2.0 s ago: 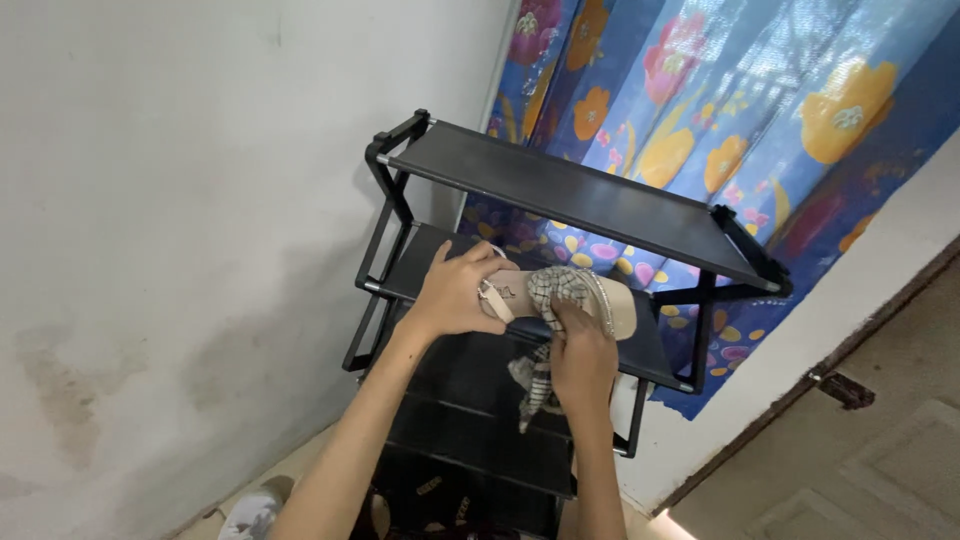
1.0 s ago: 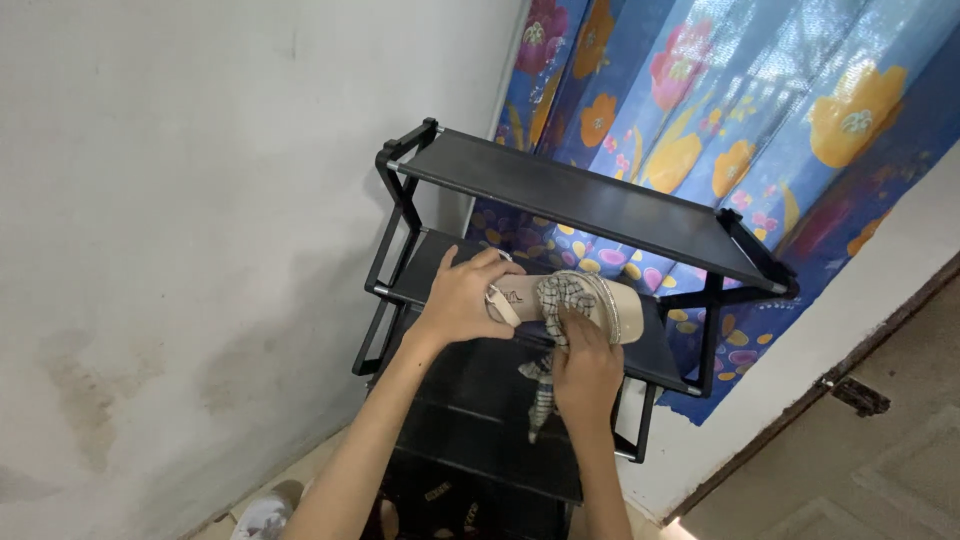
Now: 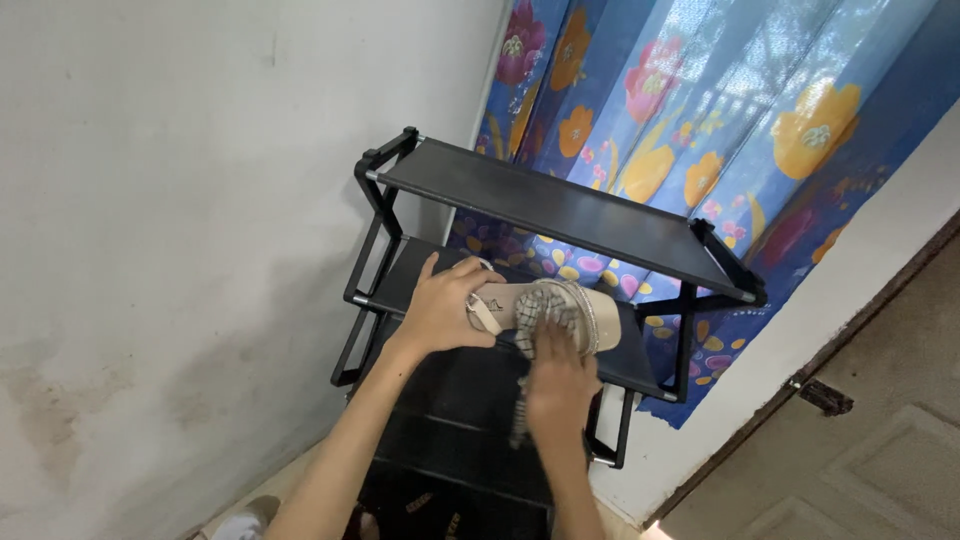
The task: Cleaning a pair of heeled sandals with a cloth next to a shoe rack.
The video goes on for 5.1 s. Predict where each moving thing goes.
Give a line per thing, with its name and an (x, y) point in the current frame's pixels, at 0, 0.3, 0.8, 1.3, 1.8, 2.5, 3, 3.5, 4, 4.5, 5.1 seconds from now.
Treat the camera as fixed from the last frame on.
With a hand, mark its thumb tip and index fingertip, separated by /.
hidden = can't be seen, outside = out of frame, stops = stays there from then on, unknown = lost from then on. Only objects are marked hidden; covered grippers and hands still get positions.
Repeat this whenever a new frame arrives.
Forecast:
checkered cloth: (535, 327) (521, 330) (520, 328) (529, 325) (538, 323) (514, 326) (515, 327) (512, 328) (516, 329) (525, 330) (495, 332)
right hand: (542, 363)/(542, 318) (535, 366)/(525, 319) (530, 363)/(526, 315) (533, 365)/(532, 314) (534, 356)/(534, 314) (532, 357)/(529, 310) (531, 359)/(531, 317) (537, 358)/(527, 320) (534, 361)/(528, 319) (545, 354)/(538, 316) (521, 364)/(505, 315)

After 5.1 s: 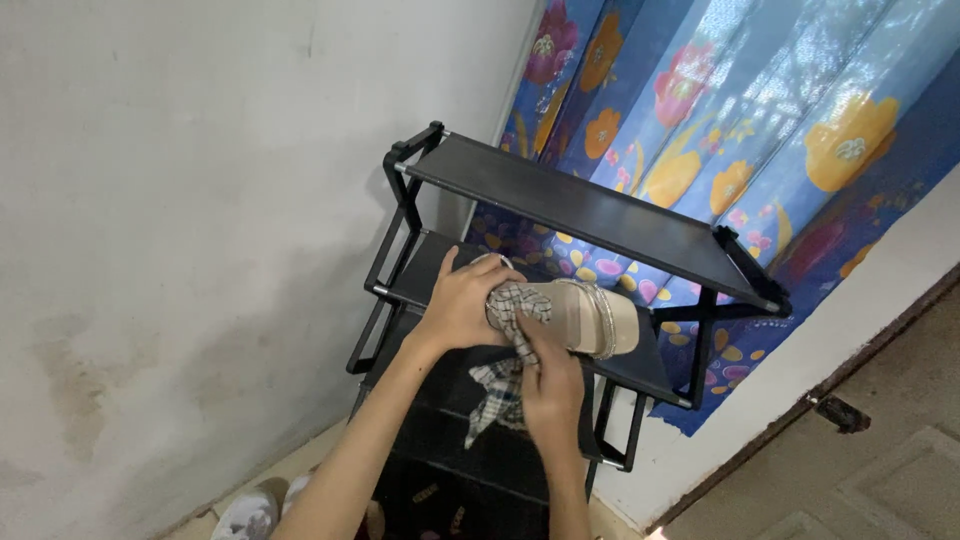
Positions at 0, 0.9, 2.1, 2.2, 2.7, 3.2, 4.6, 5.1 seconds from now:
checkered cloth: (513, 330) (509, 330) (552, 323) stops
right hand: (538, 363)/(524, 314) (539, 365)/(538, 314) (551, 347)/(550, 305) (554, 349)/(555, 307) (553, 352)/(553, 316) (560, 350)/(552, 311) (561, 359)/(557, 312) (564, 357)/(559, 314)

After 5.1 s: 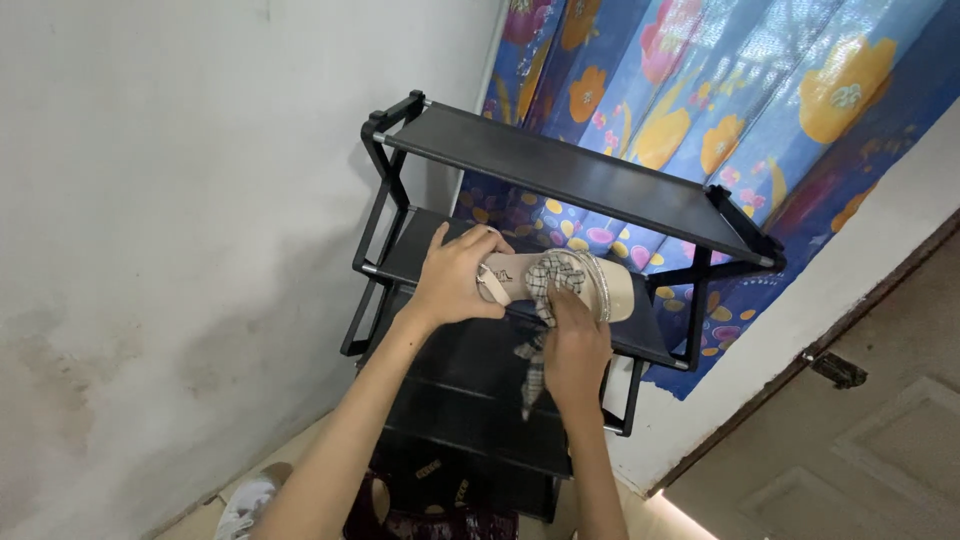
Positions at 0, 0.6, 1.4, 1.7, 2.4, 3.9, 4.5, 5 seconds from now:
checkered cloth: (545, 297) (541, 300) (507, 307) (537, 308) (496, 305) (500, 304) (542, 305) (538, 311)
right hand: (557, 330)/(550, 287) (553, 337)/(551, 290) (533, 340)/(521, 289) (547, 331)/(546, 294) (526, 333)/(509, 286) (531, 334)/(518, 283) (557, 329)/(550, 289) (552, 340)/(545, 294)

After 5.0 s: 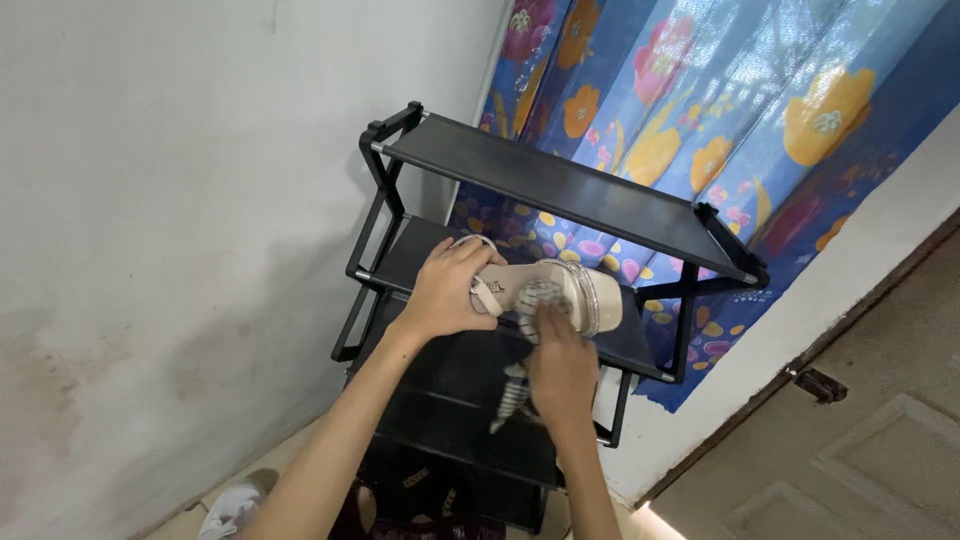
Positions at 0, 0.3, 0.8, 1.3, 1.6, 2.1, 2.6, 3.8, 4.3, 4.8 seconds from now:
checkered cloth: (530, 320) (505, 329) (520, 317) (530, 319) (496, 323) (524, 300) (533, 305) (499, 318) (492, 314) (493, 313)
right hand: (542, 348)/(537, 303) (532, 351)/(520, 307) (536, 352)/(532, 303) (545, 347)/(542, 306) (522, 359)/(511, 308) (539, 322)/(531, 281) (536, 328)/(538, 285) (521, 352)/(520, 302) (521, 349)/(517, 295) (523, 341)/(507, 298)

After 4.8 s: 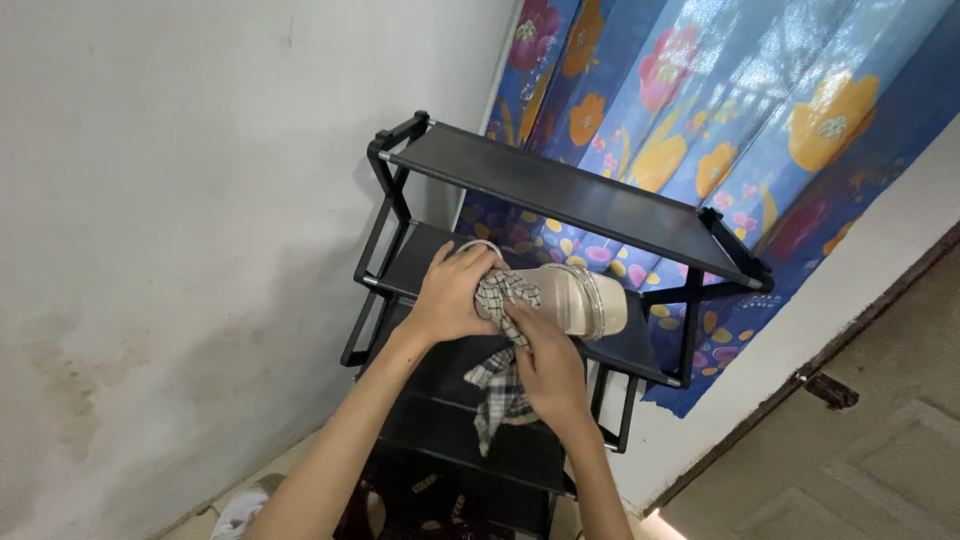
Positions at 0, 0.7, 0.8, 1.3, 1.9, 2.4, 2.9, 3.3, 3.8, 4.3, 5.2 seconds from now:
checkered cloth: (502, 320) (549, 321) (544, 323) (541, 318) (503, 325) (497, 317) (541, 307) (496, 321) (506, 328) (514, 330) (534, 316)
right hand: (532, 347)/(516, 304) (548, 355)/(545, 308) (548, 352)/(549, 309) (549, 344)/(544, 302) (531, 348)/(520, 304) (520, 342)/(515, 293) (553, 327)/(553, 286) (524, 347)/(524, 305) (528, 362)/(529, 311) (536, 362)/(534, 306) (550, 344)/(530, 297)

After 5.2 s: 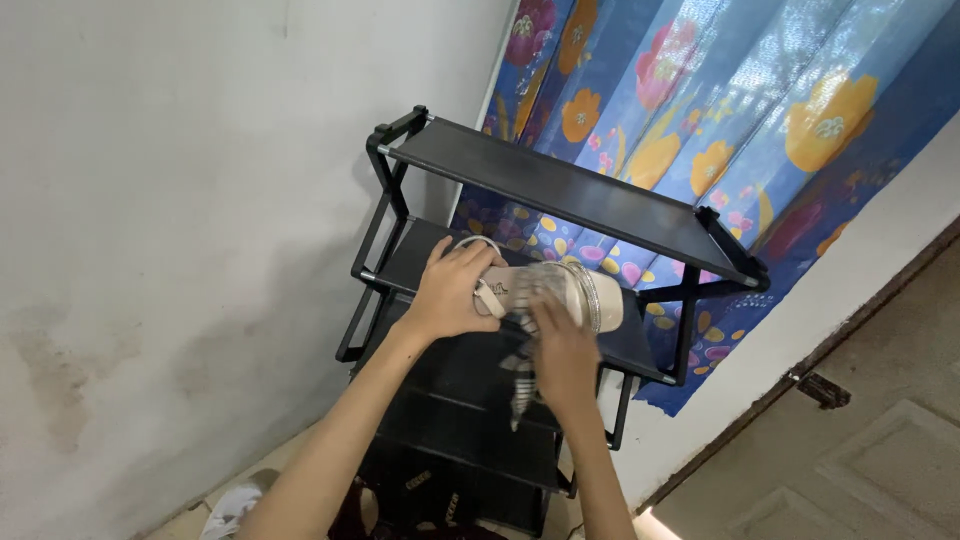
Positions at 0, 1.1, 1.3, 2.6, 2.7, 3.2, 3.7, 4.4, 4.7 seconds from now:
checkered cloth: (528, 314) (531, 315) (496, 315) (537, 313) (537, 312) (539, 315) (539, 311) (548, 332) (551, 329)
left hand: (499, 322)/(499, 267) (498, 320)/(501, 269) (498, 318)/(499, 266) (485, 292)/(483, 264) (485, 284)/(479, 267) (506, 276)/(501, 269) (487, 295)/(495, 243) (511, 287)/(499, 245) (507, 307)/(509, 247)
right hand: (543, 341)/(524, 295) (546, 339)/(542, 296) (527, 337)/(513, 292) (548, 336)/(548, 296) (548, 333)/(547, 297) (549, 335)/(549, 295) (548, 333)/(549, 296) (579, 325)/(568, 275) (575, 328)/(566, 281)

